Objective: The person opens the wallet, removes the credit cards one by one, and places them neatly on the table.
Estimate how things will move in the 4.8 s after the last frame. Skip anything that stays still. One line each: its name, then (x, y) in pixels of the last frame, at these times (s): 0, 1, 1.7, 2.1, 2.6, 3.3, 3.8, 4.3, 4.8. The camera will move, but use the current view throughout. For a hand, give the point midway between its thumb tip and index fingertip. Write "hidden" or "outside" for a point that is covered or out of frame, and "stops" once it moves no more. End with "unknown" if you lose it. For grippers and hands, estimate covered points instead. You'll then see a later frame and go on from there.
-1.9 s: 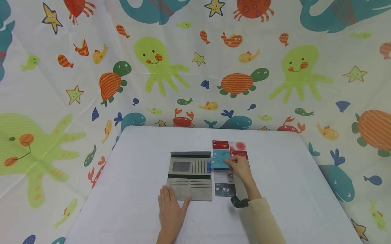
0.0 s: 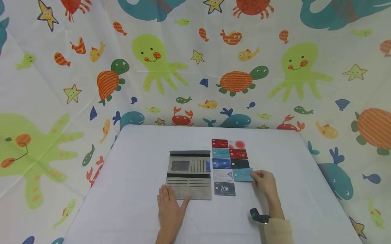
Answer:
right hand: (250, 176) (249, 178) (249, 176) (241, 168) (231, 163) (220, 161) (213, 161) (205, 164) (205, 164)

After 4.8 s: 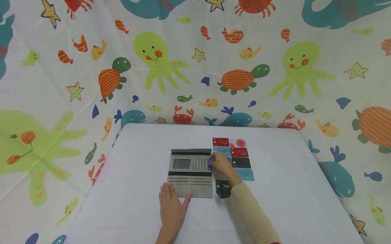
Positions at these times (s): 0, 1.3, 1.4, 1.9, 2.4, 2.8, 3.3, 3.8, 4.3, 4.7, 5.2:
dark blue credit card: (210, 164) (212, 164) (212, 164) (214, 163) (216, 164) (217, 163) (219, 163) (224, 161) (233, 163) (241, 169) (247, 178)
right hand: (206, 163) (211, 161) (212, 161) (216, 162) (219, 162) (221, 162) (223, 162) (230, 160) (239, 164) (247, 170) (254, 180)

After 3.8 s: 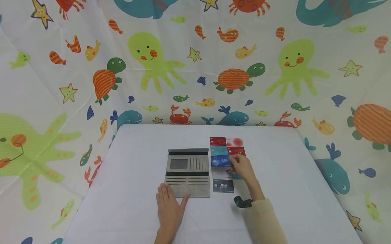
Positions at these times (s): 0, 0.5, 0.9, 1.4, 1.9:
dark blue credit card: (221, 161) (230, 162) (238, 168) (244, 177) (245, 185)
right hand: (227, 159) (236, 163) (244, 169) (251, 179) (251, 187)

